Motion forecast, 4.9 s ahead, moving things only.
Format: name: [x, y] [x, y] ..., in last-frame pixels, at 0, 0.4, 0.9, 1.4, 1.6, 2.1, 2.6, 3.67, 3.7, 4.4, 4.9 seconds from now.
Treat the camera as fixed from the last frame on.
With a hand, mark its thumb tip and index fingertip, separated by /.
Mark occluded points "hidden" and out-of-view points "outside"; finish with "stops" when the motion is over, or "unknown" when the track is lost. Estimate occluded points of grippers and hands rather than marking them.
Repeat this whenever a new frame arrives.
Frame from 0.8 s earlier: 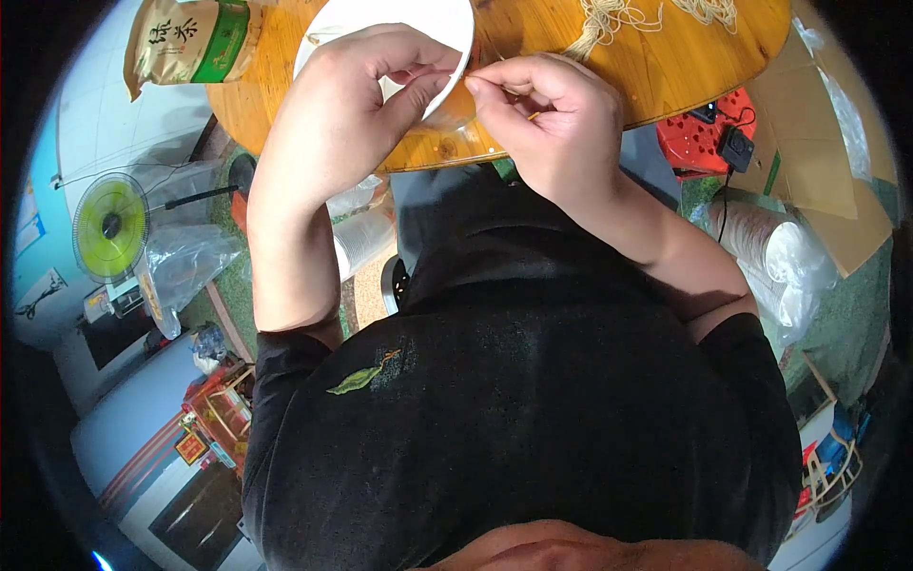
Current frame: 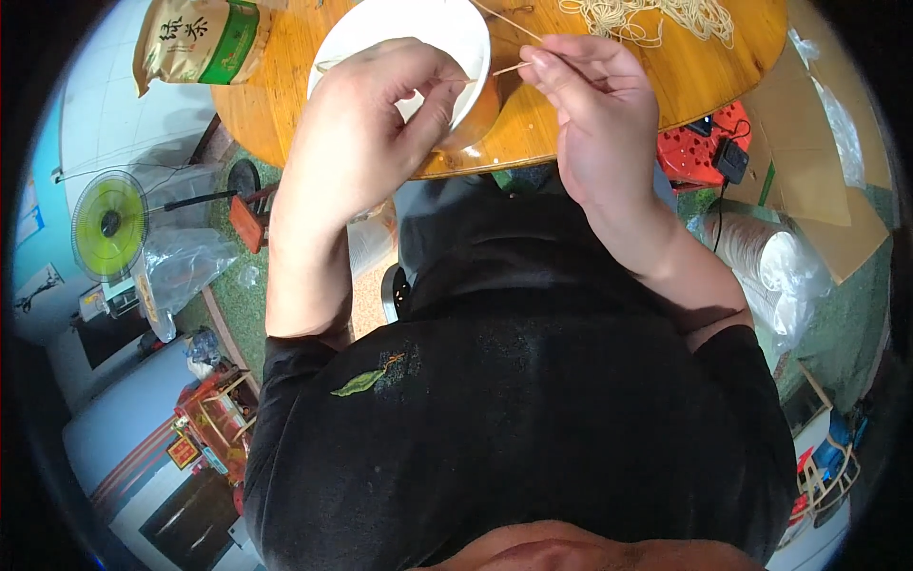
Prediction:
white paper plate: [399, 64] [408, 73] [399, 77] [392, 86] [403, 85] [403, 86] [409, 80] [423, 69] [424, 68] [424, 63] [447, 50]
strand of beige twine: [506, 69] [510, 77] [485, 54] [457, 79] [467, 84] [460, 69] [488, 67] [508, 57] [510, 57] [503, 75] [495, 63]
left hand: [448, 94]/[452, 82] [459, 103]/[456, 95] [463, 108]/[459, 103] [448, 94]/[446, 92] [452, 91]/[446, 99] [456, 85]/[447, 75] [471, 83]/[477, 64] [492, 65]/[497, 65] [491, 65]/[494, 64] [431, 30]/[430, 32] [446, 39]/[438, 33]
right hand: [540, 52]/[548, 41] [535, 34]/[549, 23] outside [462, 36]/[466, 24] [466, 69]/[472, 51] [486, 83]/[492, 59] [502, 69]/[497, 48] [525, 71]/[522, 55] [525, 74]/[524, 60] [538, 108]/[538, 110] [536, 75]/[535, 60]

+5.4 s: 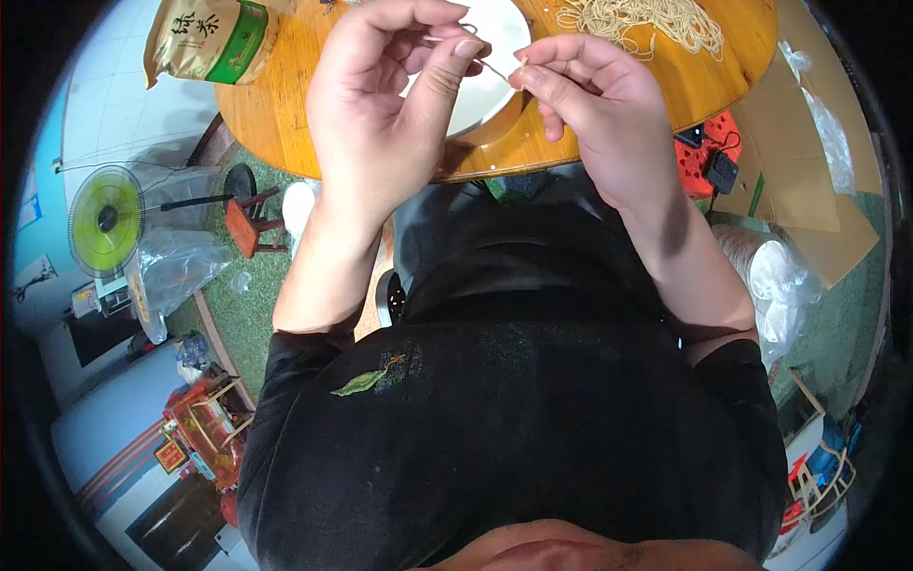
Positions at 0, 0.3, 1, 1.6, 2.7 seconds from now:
white paper plate: [442, 54] [430, 64] [415, 88] [410, 96] [410, 96]
strand of beige twine: [492, 67] [500, 46] [536, 75] [528, 80] [511, 95]
left hand: [466, 44]/[454, 13] [512, 68]/[472, 8] [544, 50]/[542, 6] [485, 111]/[486, 85] [492, 113]/[492, 88]
right hand: [525, 73]/[513, 57] [512, 82]/[498, 80] [512, 107]/[494, 106] [520, 99]/[495, 104] [520, 103]/[521, 98]

